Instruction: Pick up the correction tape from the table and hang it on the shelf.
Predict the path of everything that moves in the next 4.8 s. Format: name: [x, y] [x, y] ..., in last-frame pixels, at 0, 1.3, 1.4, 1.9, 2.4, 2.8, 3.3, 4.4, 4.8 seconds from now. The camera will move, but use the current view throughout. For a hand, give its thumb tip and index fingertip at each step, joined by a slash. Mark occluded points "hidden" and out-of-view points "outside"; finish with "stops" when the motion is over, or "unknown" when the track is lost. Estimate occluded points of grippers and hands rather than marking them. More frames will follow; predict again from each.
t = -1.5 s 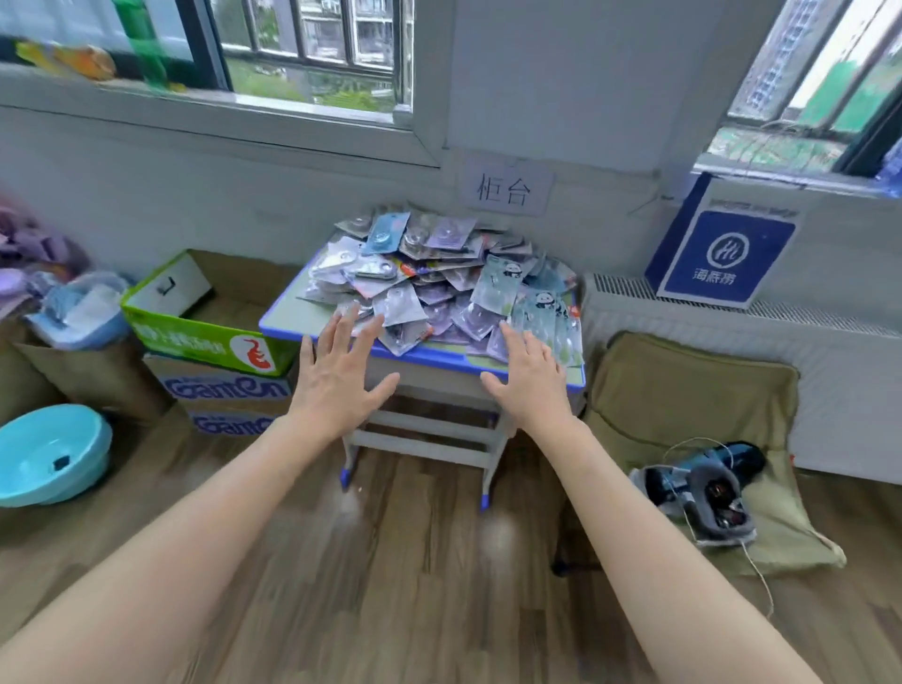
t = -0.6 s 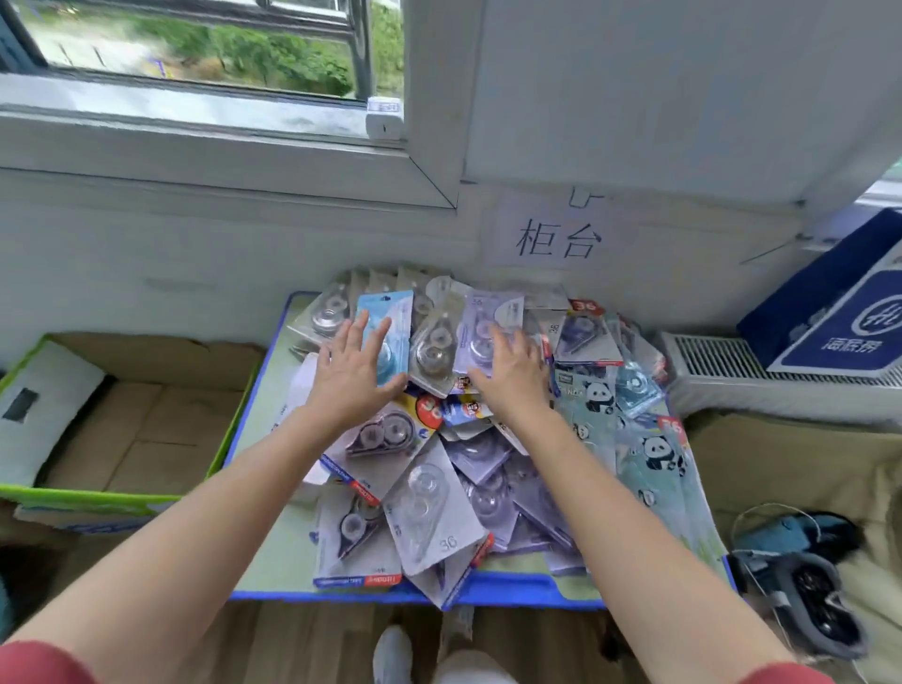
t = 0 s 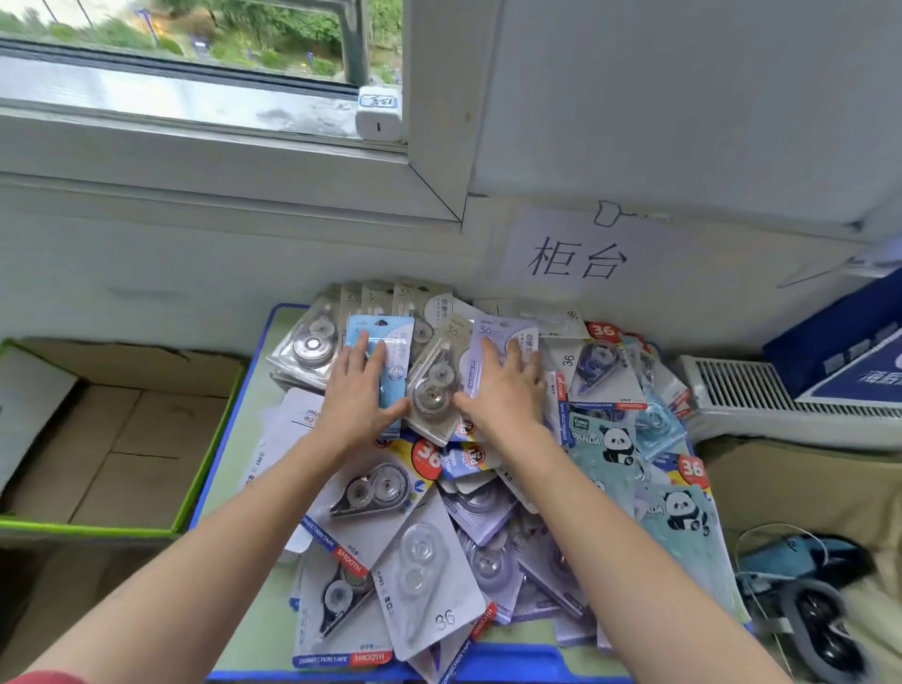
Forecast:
blue correction tape pack: [378, 361] outside outside outside hidden hidden hidden hidden hidden
purple correction tape pack: [502, 361] outside outside outside hidden hidden hidden hidden hidden
left hand: [408, 392]/[377, 335] outside/[476, 676] outside outside unknown
right hand: [452, 387]/[490, 330] outside/[637, 677] outside outside unknown

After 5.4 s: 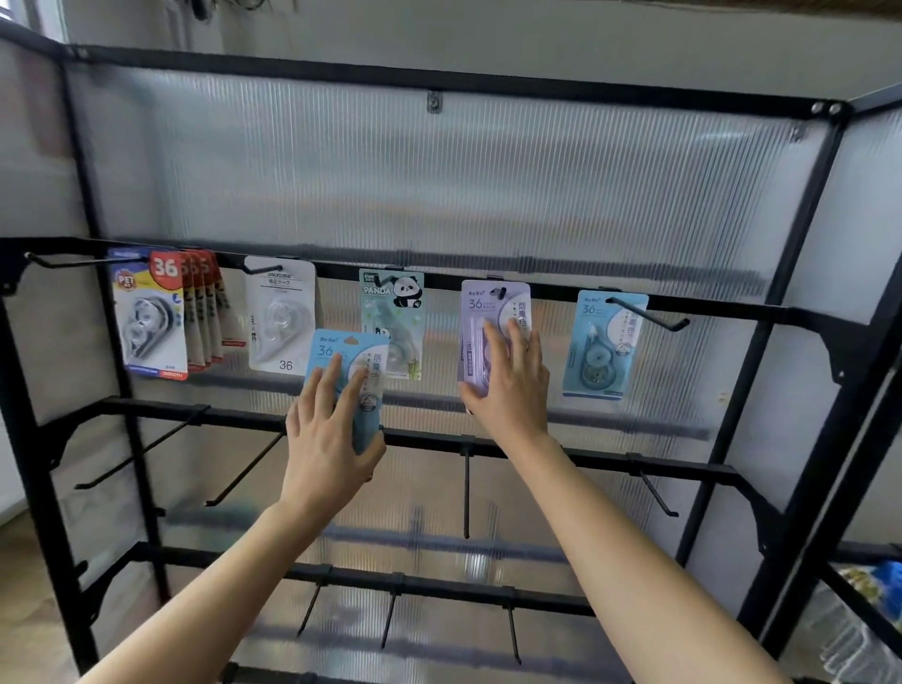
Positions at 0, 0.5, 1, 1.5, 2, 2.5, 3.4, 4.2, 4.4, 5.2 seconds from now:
blue correction tape pack: [347, 392] [363, 392] [469, 392] [672, 397] [636, 387] [606, 351] hidden hidden hidden hidden
left hand: [382, 432]/[360, 362] [393, 440]/[363, 362] [468, 457]/[430, 363] [482, 448]/[464, 370] [481, 450]/[457, 379] [446, 459]/[426, 383] outside unknown
right hand: [461, 380]/[489, 321] [469, 384]/[483, 352] [487, 403]/[484, 384] [716, 412]/[719, 383] [674, 395]/[667, 378] [632, 355]/[638, 354] outside/[135, 589] unknown

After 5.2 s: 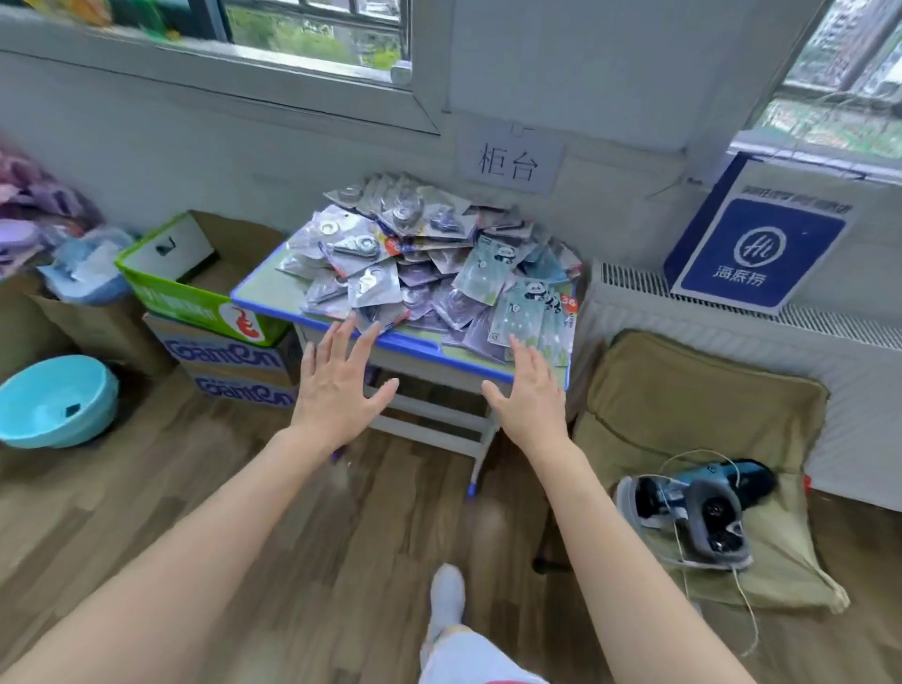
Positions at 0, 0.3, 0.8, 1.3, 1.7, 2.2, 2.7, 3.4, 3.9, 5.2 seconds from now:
red, blue and yellow 36 correction tape pack: [357, 247] [357, 247] [357, 247] [365, 248] [362, 241] [350, 251] [382, 337] outside hidden hidden
green panda correction tape pack: [488, 268] [488, 268] [488, 268] [491, 264] [492, 261] [488, 279] [510, 392] outside hidden hidden
left hand: [392, 373]/[374, 315] [387, 291]/[370, 248] [379, 264]/[370, 227] [381, 261]/[387, 229] [377, 255]/[383, 223] [369, 268]/[372, 232] [400, 360]/[413, 317] outside unknown
right hand: [485, 377]/[514, 332] [466, 297]/[492, 265] [454, 270]/[490, 248] [458, 276]/[491, 254] [460, 270]/[499, 249] [453, 291]/[493, 267] [472, 399]/[521, 374] outside unknown

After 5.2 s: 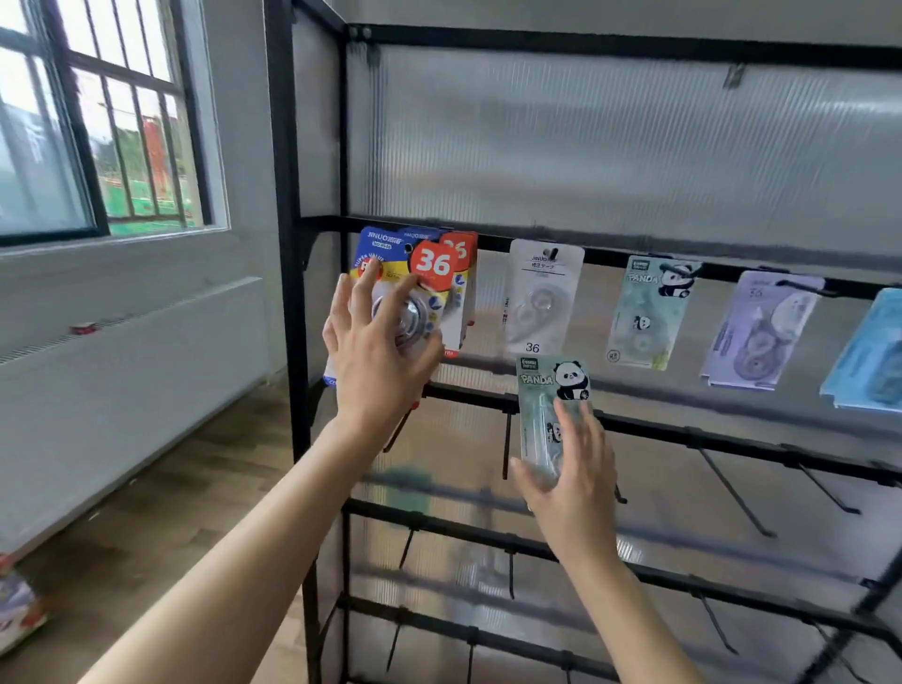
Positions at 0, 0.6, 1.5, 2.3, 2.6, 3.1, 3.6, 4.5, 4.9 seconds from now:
red, blue and yellow 36 correction tape pack: [395, 310] [397, 296] [432, 291] [427, 294] [427, 294] [427, 294] [427, 294] [427, 294] hidden
green panda correction tape pack: [555, 420] [558, 395] [573, 396] [723, 479] [771, 407] [735, 323] [682, 308] [656, 329] [656, 329]
left hand: [437, 329]/[417, 276] [437, 315]/[411, 255] [464, 301]/[438, 254] [565, 449]/[554, 373] [607, 416]/[591, 344] [604, 394]/[585, 330] [574, 395]/[556, 337] [465, 559]/[456, 483] outside
right hand: [513, 459]/[555, 406] [516, 438]/[552, 386] [530, 439]/[564, 385] [641, 504]/[703, 445] [671, 433]/[731, 372] [655, 356]/[698, 302] [615, 348]/[658, 297] [514, 554]/[542, 493] outside

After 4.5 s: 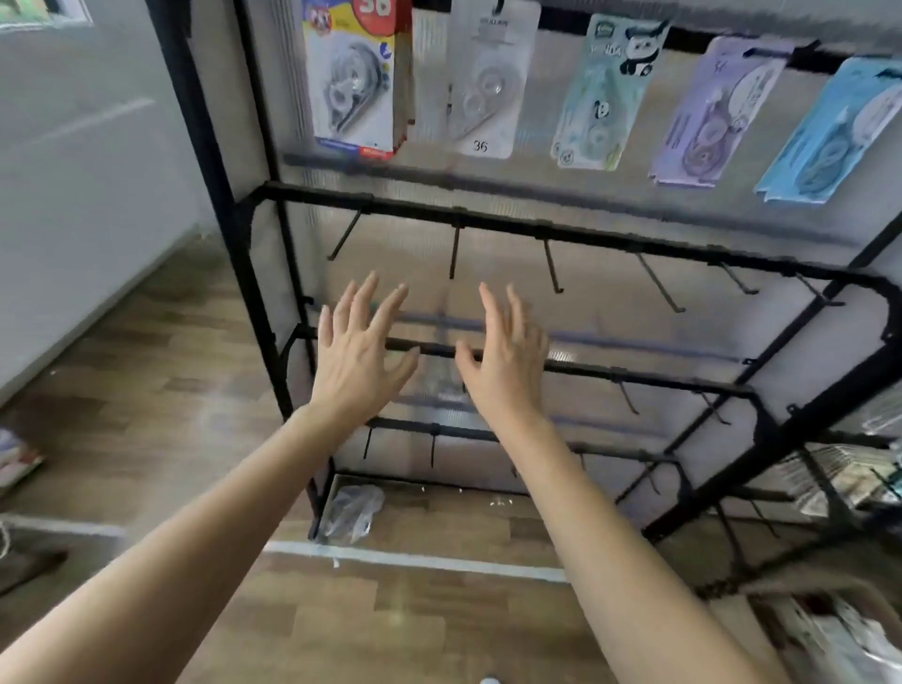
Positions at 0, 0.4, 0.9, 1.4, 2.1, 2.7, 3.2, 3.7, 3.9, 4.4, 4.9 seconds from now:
left hand: [414, 347]/[401, 281] [242, 558]/[202, 488] outside unknown
right hand: [458, 338]/[485, 286] [313, 537]/[323, 466] outside unknown

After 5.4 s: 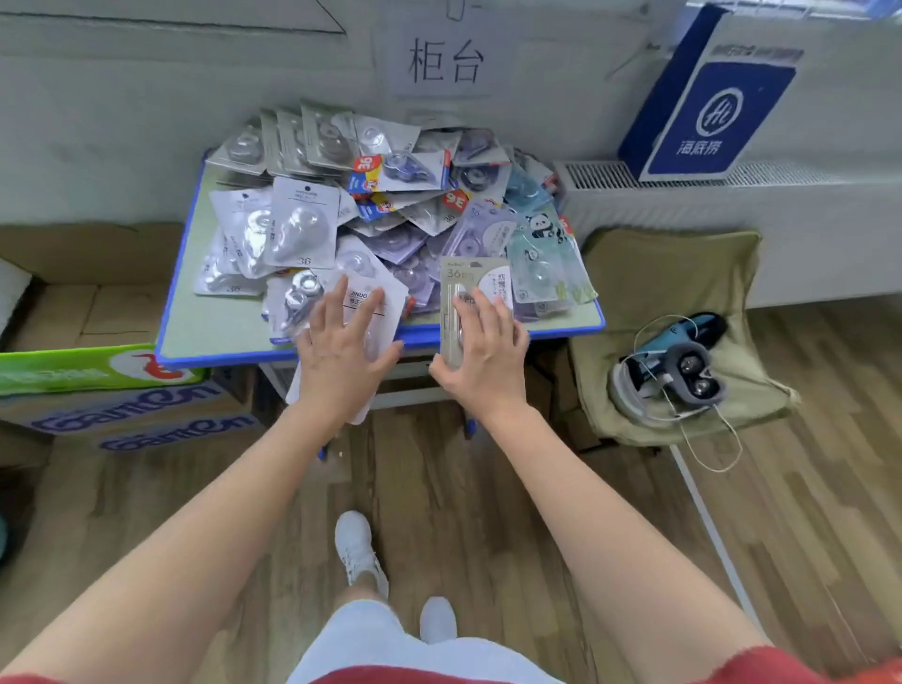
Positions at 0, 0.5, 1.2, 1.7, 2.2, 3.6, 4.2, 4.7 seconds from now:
white correction tape pack: [350, 343] [474, 530] outside hidden hidden outside outside outside
gray-beige correction tape pack: [475, 312] [633, 562] outside hidden hidden outside outside outside
left hand: [398, 338]/[375, 287] [534, 543]/[529, 470] outside unknown
right hand: [437, 357]/[459, 301] [567, 598]/[609, 538] outside unknown

